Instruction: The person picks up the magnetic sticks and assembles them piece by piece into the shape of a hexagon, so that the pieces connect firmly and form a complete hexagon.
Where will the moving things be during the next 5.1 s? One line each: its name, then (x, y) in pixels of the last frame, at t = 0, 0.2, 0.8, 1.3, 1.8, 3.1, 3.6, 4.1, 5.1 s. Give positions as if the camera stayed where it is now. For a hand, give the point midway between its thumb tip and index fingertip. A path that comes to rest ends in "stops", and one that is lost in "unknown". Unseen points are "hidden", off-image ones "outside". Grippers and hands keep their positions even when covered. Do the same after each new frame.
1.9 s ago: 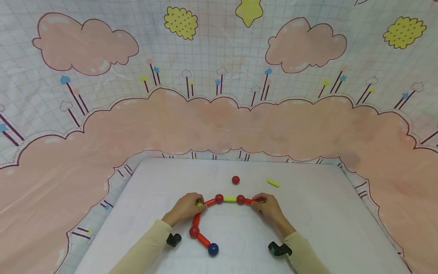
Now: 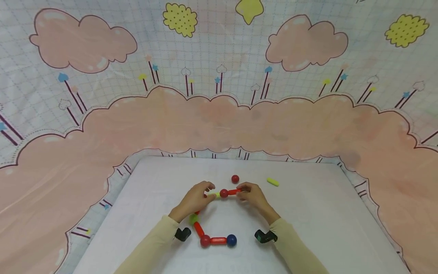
red magnetic ball: (235, 179) (235, 179) (235, 179) (235, 179) (235, 179) (238, 180) (240, 182) (241, 187) (240, 190)
left hand: (211, 192) (216, 190) (223, 194) (222, 194) (224, 194) stops
right hand: (232, 191) (231, 191) (230, 190) (233, 178) (230, 176) (234, 179) (235, 181) (235, 186) (240, 188)

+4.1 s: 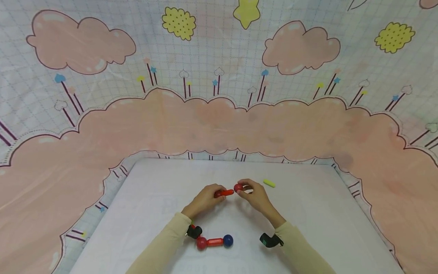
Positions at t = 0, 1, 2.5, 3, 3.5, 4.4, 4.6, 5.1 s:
yellow-green magnetic stick: (270, 183) (270, 183) (269, 182) (269, 182) (268, 184) (260, 186) (257, 189) (251, 194)
right hand: (233, 187) (237, 189) (266, 182) (265, 183) (264, 184) (255, 186) (253, 189) (247, 194)

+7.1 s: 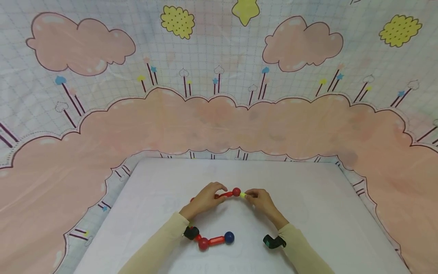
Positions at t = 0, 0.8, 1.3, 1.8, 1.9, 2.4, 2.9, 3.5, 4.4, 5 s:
chain of magnetic sticks and balls: (227, 195) (222, 196) (222, 196) (222, 196) (221, 197) (220, 197) stops
yellow-green magnetic stick: (244, 196) (249, 195) (248, 195) (249, 196) (249, 197) (248, 201) (245, 204) (242, 206) (240, 208) (239, 208)
left hand: (222, 195) (218, 216) (219, 237) (221, 235) (221, 233) (225, 229) (226, 226) (232, 222) stops
right hand: (241, 195) (246, 194) (246, 194) (246, 195) (246, 195) (245, 199) (241, 202) (238, 202) (237, 206) (236, 207)

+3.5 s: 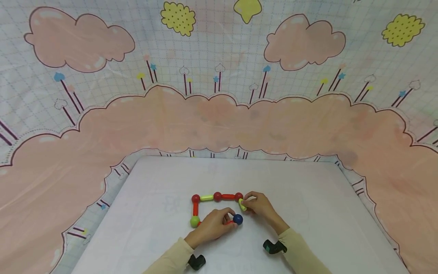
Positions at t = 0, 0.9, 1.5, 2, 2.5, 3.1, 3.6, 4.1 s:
chain of magnetic sticks and balls: (218, 197) (217, 197) (217, 196) (223, 197) (216, 197) (218, 195) (224, 192) (225, 188)
red magnetic ball: (239, 197) (238, 198) (237, 199) (237, 198) (238, 198) (238, 194) (243, 188) (244, 186)
yellow-green magnetic stick: (242, 205) (240, 207) (239, 207) (239, 208) (240, 208) (242, 204) (249, 196) (251, 193)
left hand: (232, 221) (235, 219) (234, 220) (219, 202) (201, 200) (203, 200) (211, 199) (213, 196)
right hand: (238, 202) (237, 206) (236, 206) (238, 207) (236, 214) (239, 210) (247, 201) (249, 198)

